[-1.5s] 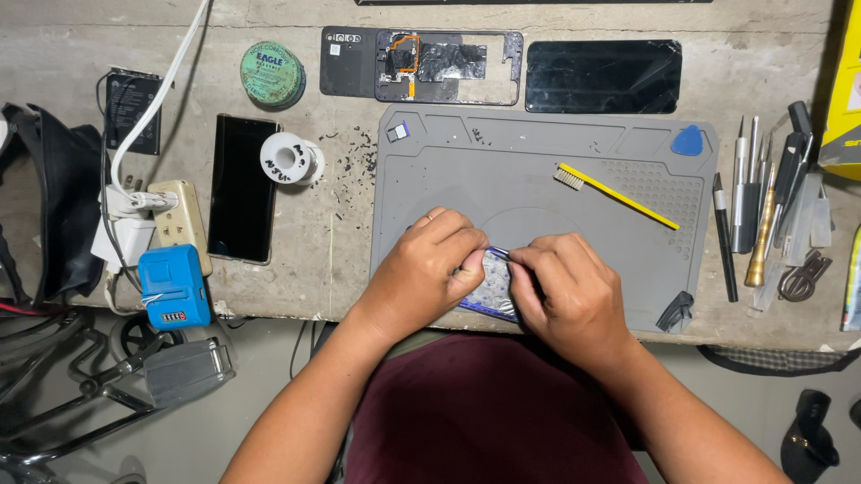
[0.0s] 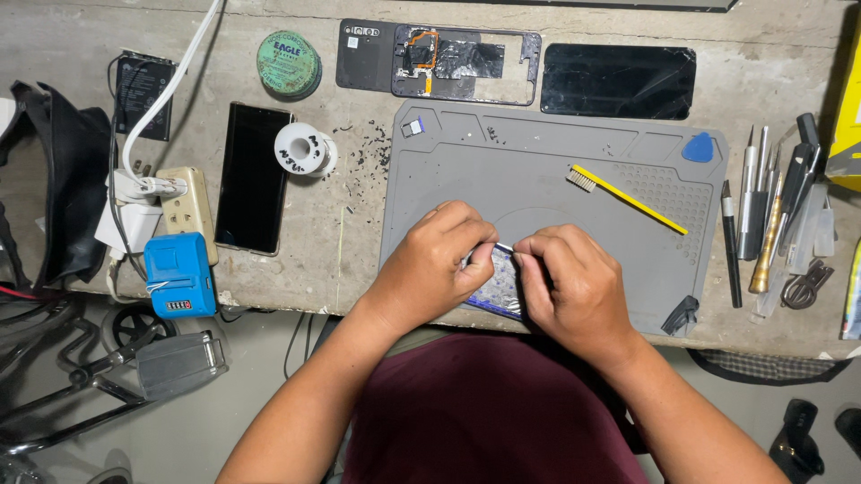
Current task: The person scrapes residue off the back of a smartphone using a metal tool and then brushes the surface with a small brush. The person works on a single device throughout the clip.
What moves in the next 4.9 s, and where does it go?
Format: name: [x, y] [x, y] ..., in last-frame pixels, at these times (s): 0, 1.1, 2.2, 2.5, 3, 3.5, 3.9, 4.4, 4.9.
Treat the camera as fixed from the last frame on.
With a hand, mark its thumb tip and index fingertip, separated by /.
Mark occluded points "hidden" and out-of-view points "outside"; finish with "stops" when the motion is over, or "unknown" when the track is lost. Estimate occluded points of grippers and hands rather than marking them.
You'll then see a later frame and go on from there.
phone frame with blue and silver inner panel: [498, 285] [498, 285] [484, 276] [485, 277] [477, 276] [472, 273] stops
thin metal scraping tool: [507, 249] [502, 240] [519, 257] [519, 260] [502, 256] [486, 247] stops
left hand: [488, 238]/[491, 245] [391, 209]/[397, 226] [452, 298]/[455, 224] stops
right hand: [524, 249]/[523, 253] [509, 247]/[506, 238] [528, 261]/[519, 264] [526, 265]/[520, 273] [510, 258]/[506, 268] [493, 249]/[493, 262] [489, 244]/[489, 257] [489, 243]/[485, 255] [489, 250]/[486, 252]

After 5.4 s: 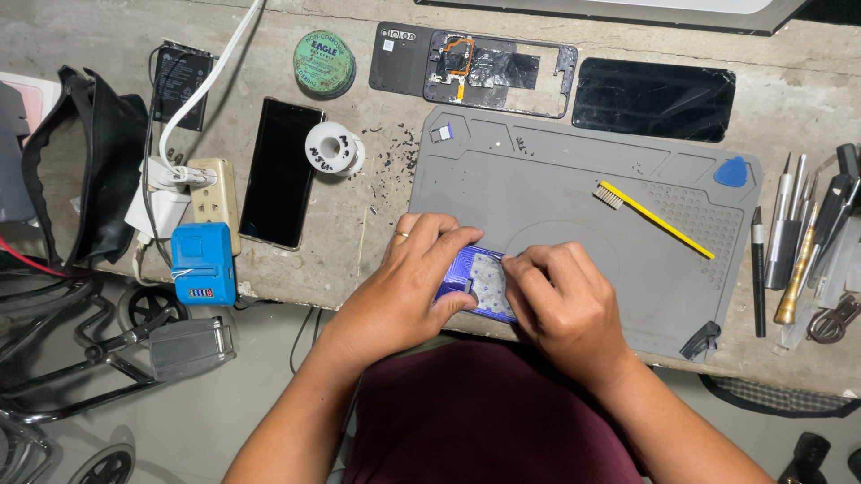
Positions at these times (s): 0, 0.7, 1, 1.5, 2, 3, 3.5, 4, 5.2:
phone frame with blue and silver inner panel: [490, 284] [489, 283] [488, 282] [486, 283] [482, 283] [476, 282] [481, 283] [472, 283] [464, 282]
thin metal scraping tool: [506, 257] hidden hidden hidden [488, 253] [479, 248] [497, 254] [476, 250] hidden
left hand: [470, 310]/[476, 236] [471, 308]/[477, 236] [474, 307]/[477, 236] [472, 307]/[474, 235] [471, 309]/[473, 234] [470, 311]/[473, 235] [468, 311]/[471, 236] [468, 312]/[470, 237] [465, 314]/[460, 213]
right hand: [513, 259]/[511, 268] [511, 259]/[508, 269] [510, 258]/[506, 266] [503, 259]/[505, 270] [496, 256]/[501, 270] [486, 258]/[492, 271] [497, 262]/[503, 272] [485, 259]/[489, 270] [476, 257]/[484, 268]

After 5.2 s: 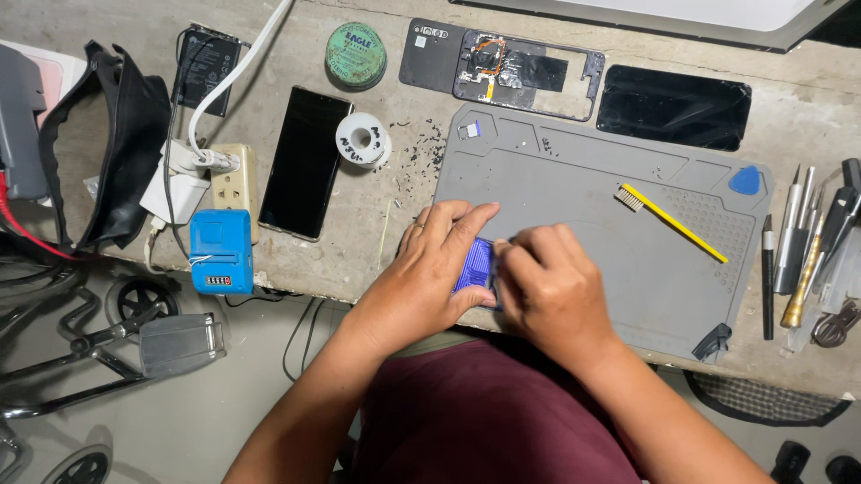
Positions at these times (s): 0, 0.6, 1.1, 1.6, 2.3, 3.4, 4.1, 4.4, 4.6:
phone frame with blue and silver inner panel: [492, 276] [491, 276] [491, 277] [484, 277] [507, 281] stops
right hand: [504, 252]/[512, 263] [502, 251]/[507, 264] [502, 254]/[506, 260] [499, 250]/[504, 256] [539, 261]/[533, 255] [534, 252]/[535, 266] [532, 248]/[531, 254] stops

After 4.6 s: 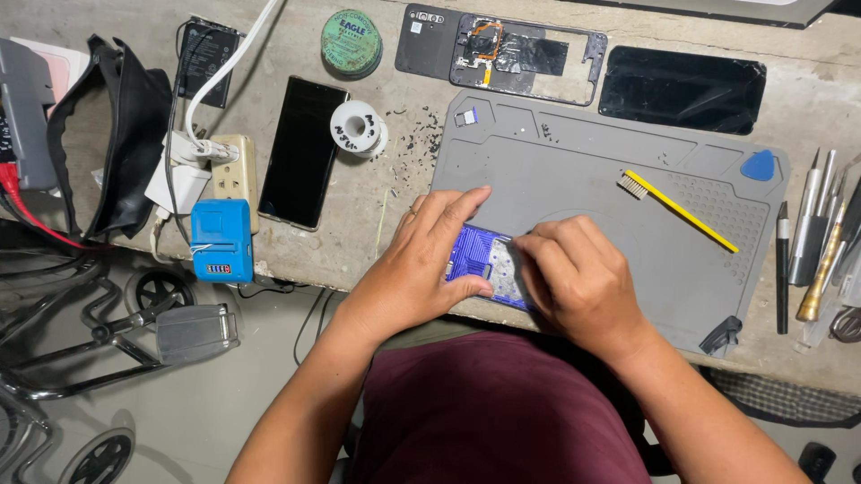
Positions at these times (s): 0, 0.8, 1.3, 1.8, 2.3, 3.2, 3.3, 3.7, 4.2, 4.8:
phone frame with blue and silver inner panel: [506, 270] [492, 269] [492, 270] stops
thin metal scraping tool: [514, 239] [498, 236] stops
right hand: [526, 242]/[524, 244] [507, 236]/[511, 250] [501, 236]/[512, 250] [508, 235]/[508, 244] stops

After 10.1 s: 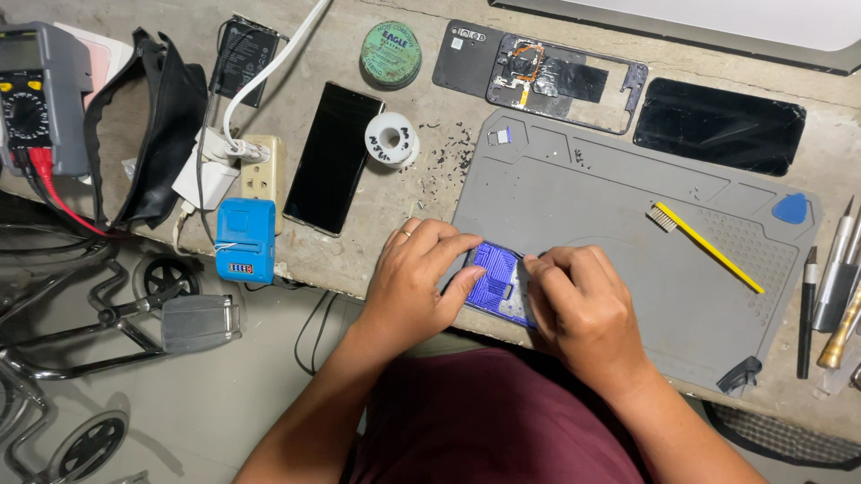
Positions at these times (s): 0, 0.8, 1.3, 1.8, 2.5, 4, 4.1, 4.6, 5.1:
phone frame with blue and silver inner panel: [518, 289] [518, 289] [516, 289] [510, 291] [506, 291] [498, 291] [496, 291] [498, 290] [511, 291]
thin metal scraping tool: [527, 258] [525, 257] [524, 253] [512, 249] [505, 247] [501, 244] [493, 242] [488, 243] [518, 253]
left hand: [480, 269]/[481, 241] [478, 269]/[479, 242] [478, 269]/[479, 242] [478, 270]/[478, 243] [478, 271]/[480, 243] [479, 275]/[465, 220] stops
right hand: [533, 265]/[533, 272] [538, 263]/[536, 271] [536, 261]/[532, 269] [524, 257]/[527, 269] [514, 253]/[523, 267] [506, 249]/[516, 264] [503, 248]/[511, 264] [505, 246]/[501, 254] [519, 260]/[514, 254]

